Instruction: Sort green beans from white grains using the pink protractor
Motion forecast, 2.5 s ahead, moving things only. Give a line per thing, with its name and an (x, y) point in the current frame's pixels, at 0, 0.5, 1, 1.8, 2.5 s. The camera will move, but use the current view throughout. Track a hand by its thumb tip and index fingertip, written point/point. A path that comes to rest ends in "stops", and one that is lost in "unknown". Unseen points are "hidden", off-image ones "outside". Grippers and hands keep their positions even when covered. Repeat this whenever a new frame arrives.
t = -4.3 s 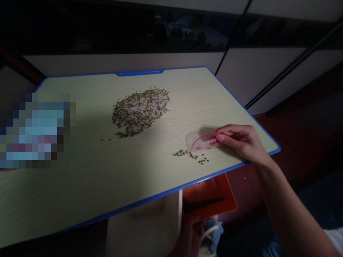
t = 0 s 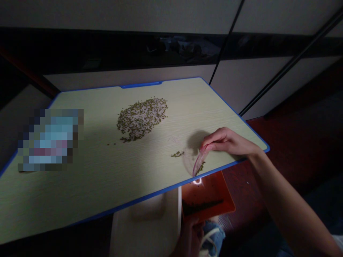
pink protractor: (200, 161) (202, 161) (204, 160) (208, 163) (210, 164)
small cluster of green beans: (202, 167) (202, 168) (204, 169) (206, 173) (197, 185)
right hand: (204, 150)/(200, 153) (207, 151)/(202, 153) (210, 151)/(205, 153) (214, 157)/(211, 158) (216, 160)/(213, 160)

